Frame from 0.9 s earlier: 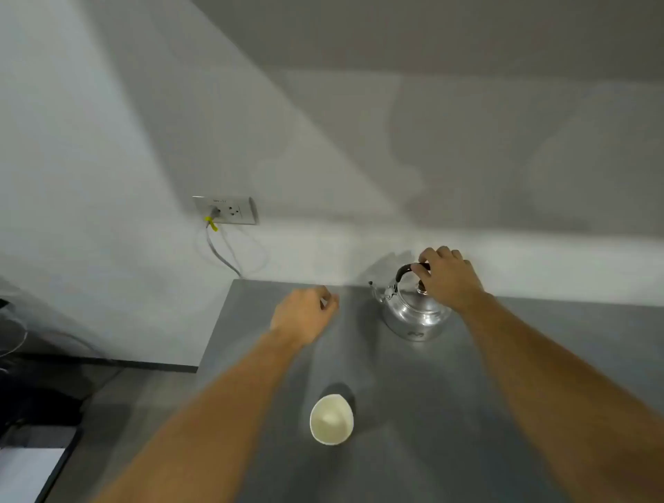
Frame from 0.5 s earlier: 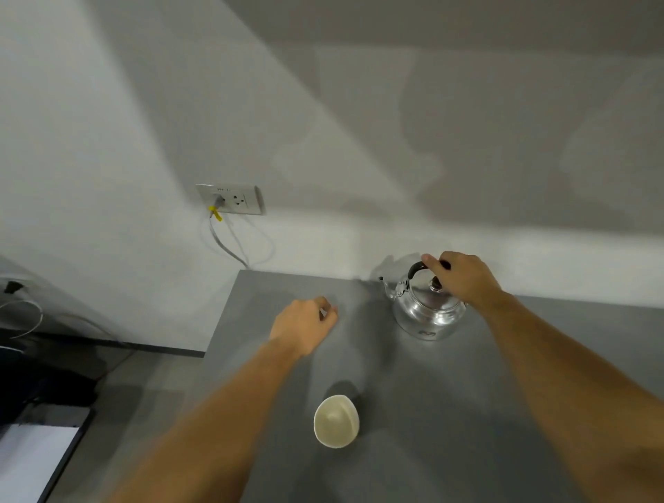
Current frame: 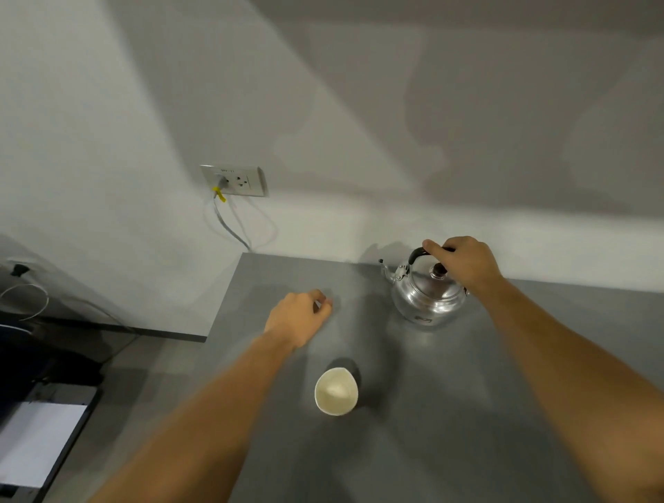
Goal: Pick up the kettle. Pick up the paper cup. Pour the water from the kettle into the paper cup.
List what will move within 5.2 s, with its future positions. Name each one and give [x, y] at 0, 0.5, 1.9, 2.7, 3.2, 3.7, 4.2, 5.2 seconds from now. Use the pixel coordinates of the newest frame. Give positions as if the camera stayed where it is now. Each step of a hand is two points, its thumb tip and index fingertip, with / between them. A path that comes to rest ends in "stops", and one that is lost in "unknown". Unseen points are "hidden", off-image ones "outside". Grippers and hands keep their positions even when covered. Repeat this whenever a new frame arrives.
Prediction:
silver metal kettle with black handle: [427, 292] [432, 350] [424, 413] [434, 400] [437, 398] [439, 398] [439, 395] [436, 406]
left hand: [328, 299]/[323, 305] [299, 356]/[299, 361] [349, 419]/[340, 376] stops
right hand: [427, 240]/[445, 267] [417, 288]/[434, 308] [355, 359]/[391, 372] [353, 363]/[380, 369] [352, 362]/[379, 369] [351, 360]/[377, 365] [350, 357]/[374, 364] [353, 360]/[384, 369]

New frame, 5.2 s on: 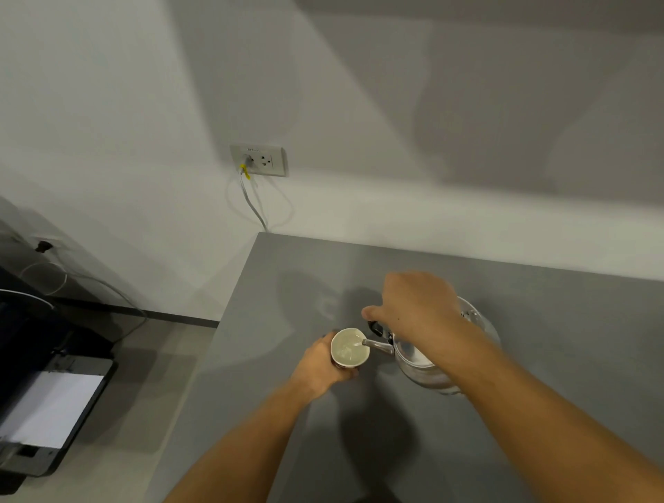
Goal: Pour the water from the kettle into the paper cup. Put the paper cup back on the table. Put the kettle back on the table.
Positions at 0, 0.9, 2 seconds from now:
silver metal kettle with black handle: [443, 346] [439, 355] [424, 280]
left hand: [362, 375]/[353, 338] [361, 367]/[354, 329] [337, 305]/[337, 305]
right hand: [371, 308]/[399, 312] [415, 312]/[452, 333] [435, 229]/[445, 262]

